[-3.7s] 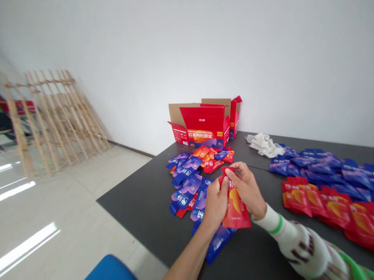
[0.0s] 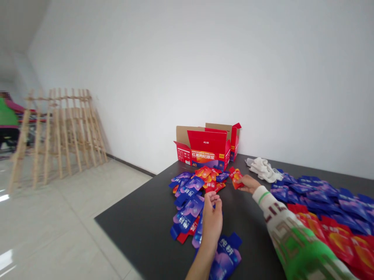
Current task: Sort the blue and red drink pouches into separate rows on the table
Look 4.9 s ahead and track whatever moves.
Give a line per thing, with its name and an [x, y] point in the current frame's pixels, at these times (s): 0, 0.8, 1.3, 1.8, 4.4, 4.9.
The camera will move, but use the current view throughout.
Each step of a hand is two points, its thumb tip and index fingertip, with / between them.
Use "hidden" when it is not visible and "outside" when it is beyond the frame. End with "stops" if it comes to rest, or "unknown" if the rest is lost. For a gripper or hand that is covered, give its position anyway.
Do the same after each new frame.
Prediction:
red drink pouch: hidden [210, 197] [205, 200] [207, 203] [214, 209] [216, 209]
red drink pouch: [216, 187] [216, 187] [225, 185] [237, 181] hidden hidden
red drink pouch: hidden hidden hidden hidden [217, 185] [245, 190]
left hand: [219, 198]/[217, 194] [210, 188]/[212, 186] [204, 189]/[204, 189] [204, 189]/[206, 188] [206, 192]/[208, 195] [212, 192]/[216, 198]

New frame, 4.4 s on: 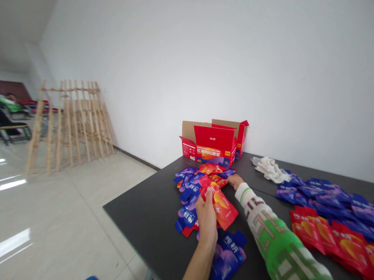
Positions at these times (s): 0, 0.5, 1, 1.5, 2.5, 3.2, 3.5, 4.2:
red drink pouch: [222, 182] [253, 189] [242, 215] [245, 215] hidden [288, 207] stops
red drink pouch: hidden hidden [215, 180] [215, 180] [215, 180] [215, 180] [212, 179] [231, 197]
left hand: [212, 188]/[214, 191] [219, 189]/[222, 195] [229, 193]/[240, 195] [234, 196]/[234, 193] [240, 198]/[237, 194] [201, 189]/[197, 184] [201, 189]/[198, 186] [211, 193]/[209, 186]
right hand: [222, 174]/[224, 175] [249, 173]/[249, 175] [241, 192]/[239, 196] [239, 195]/[239, 196] unknown

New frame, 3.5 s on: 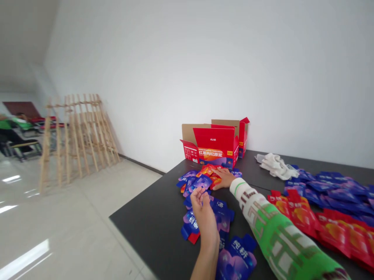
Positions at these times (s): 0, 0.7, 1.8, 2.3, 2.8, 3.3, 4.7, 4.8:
red drink pouch: [216, 180] [237, 198] [223, 211] [222, 210] [220, 209] [219, 209] hidden hidden
red drink pouch: hidden hidden [220, 180] [220, 180] [222, 181] [218, 182] [237, 219] [239, 220]
left hand: [204, 192]/[201, 189] [214, 196]/[212, 189] [217, 189]/[220, 188] [214, 188]/[216, 189] [212, 187]/[214, 190] [209, 188]/[212, 192] [223, 190]/[237, 195] [233, 194]/[238, 194]
right hand: [214, 191]/[212, 170] [222, 196]/[223, 189] [233, 228]/[231, 232] [223, 186]/[223, 177] [228, 184]/[228, 178] [228, 185]/[230, 183] [222, 189]/[232, 194] [222, 188]/[233, 194]

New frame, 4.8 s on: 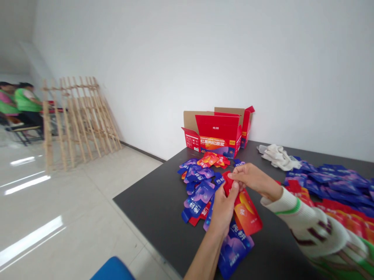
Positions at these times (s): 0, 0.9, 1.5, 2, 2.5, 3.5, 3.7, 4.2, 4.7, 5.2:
red drink pouch: [244, 207] [244, 208] [284, 176] [277, 174] [272, 173] stops
bunch of red drink pouches: [209, 159] [209, 159] [209, 159] [209, 159] [209, 159] [216, 161] [223, 162] [272, 194] [275, 207] [285, 216]
left hand: [235, 182]/[240, 182] [235, 184]/[231, 179] [238, 183]/[231, 178] [236, 185]/[228, 178] [230, 184]/[225, 178] [221, 182]/[217, 176] [224, 183]/[220, 177] [261, 205]/[241, 174] [264, 201]/[257, 196] [273, 208]/[268, 205]
right hand: [224, 176]/[234, 181] [238, 187]/[235, 194] [275, 163]/[270, 167] unknown

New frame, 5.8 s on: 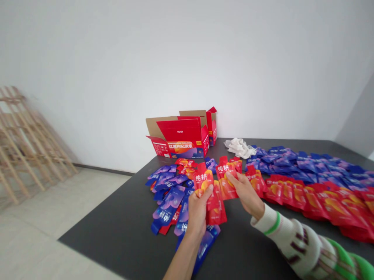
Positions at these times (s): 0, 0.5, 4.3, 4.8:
bunch of red drink pouches: [215, 192] [212, 192] [234, 166] [234, 166]
left hand: [214, 186]/[213, 189] [202, 184]/[204, 181] [197, 178]/[195, 176] [176, 180]/[173, 178]
right hand: [226, 173]/[223, 177] [217, 198]/[212, 189] [242, 206]/[233, 199] unknown

